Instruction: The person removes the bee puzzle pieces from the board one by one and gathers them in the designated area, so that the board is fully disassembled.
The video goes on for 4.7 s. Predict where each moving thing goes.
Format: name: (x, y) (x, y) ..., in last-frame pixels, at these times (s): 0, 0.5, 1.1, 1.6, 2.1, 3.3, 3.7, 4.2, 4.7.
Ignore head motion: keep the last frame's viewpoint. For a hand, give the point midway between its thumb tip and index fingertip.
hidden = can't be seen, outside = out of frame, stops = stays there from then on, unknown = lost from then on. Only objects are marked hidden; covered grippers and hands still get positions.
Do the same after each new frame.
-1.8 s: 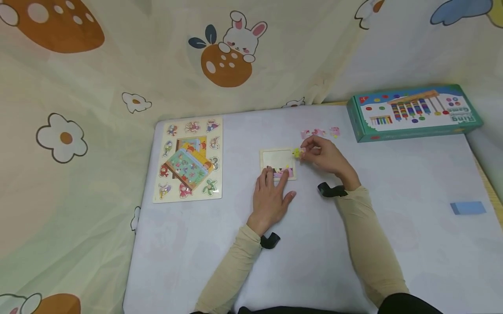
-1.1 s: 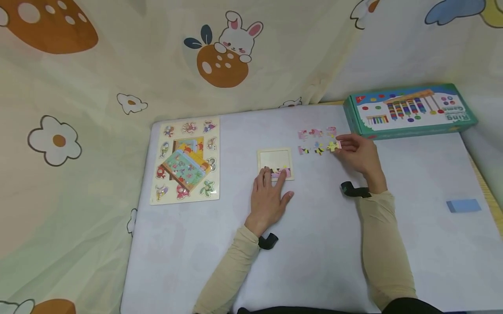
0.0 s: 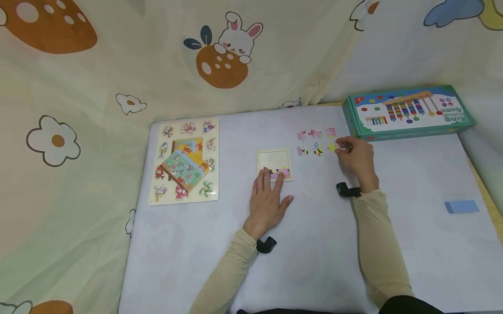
pink corner puzzle piece with dark tab: (265, 173) (265, 173) (265, 173) (265, 175) (264, 173) (312, 153) (309, 159) (306, 161) hidden
right hand: (341, 146) (316, 147) (272, 165) (267, 170) (266, 170) (314, 149) (313, 159) (310, 162) (298, 161)

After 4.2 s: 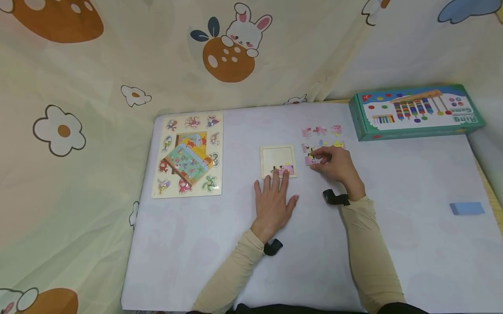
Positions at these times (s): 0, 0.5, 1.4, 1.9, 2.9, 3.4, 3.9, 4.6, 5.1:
pink edge puzzle piece with bee stripes: (279, 169) (279, 169) (278, 171) (277, 171) (278, 171) (279, 164) (316, 156) (328, 160) (327, 159)
right hand: (315, 160) (303, 158) (284, 169) (284, 168) (283, 169) (285, 162) (321, 151) (334, 159) (332, 160)

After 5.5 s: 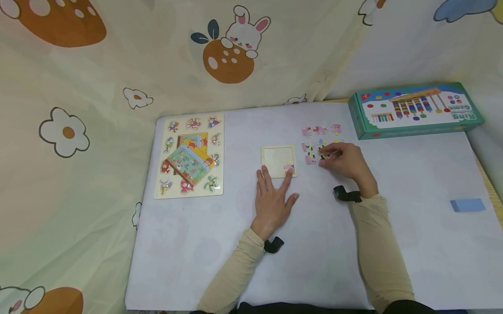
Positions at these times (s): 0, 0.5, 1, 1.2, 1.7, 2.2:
pink corner puzzle piece: (288, 168) (288, 168) (289, 168) (290, 168) (294, 167) (326, 154)
right hand: (323, 158) (295, 166) (292, 168) (292, 169) (298, 166) (328, 152)

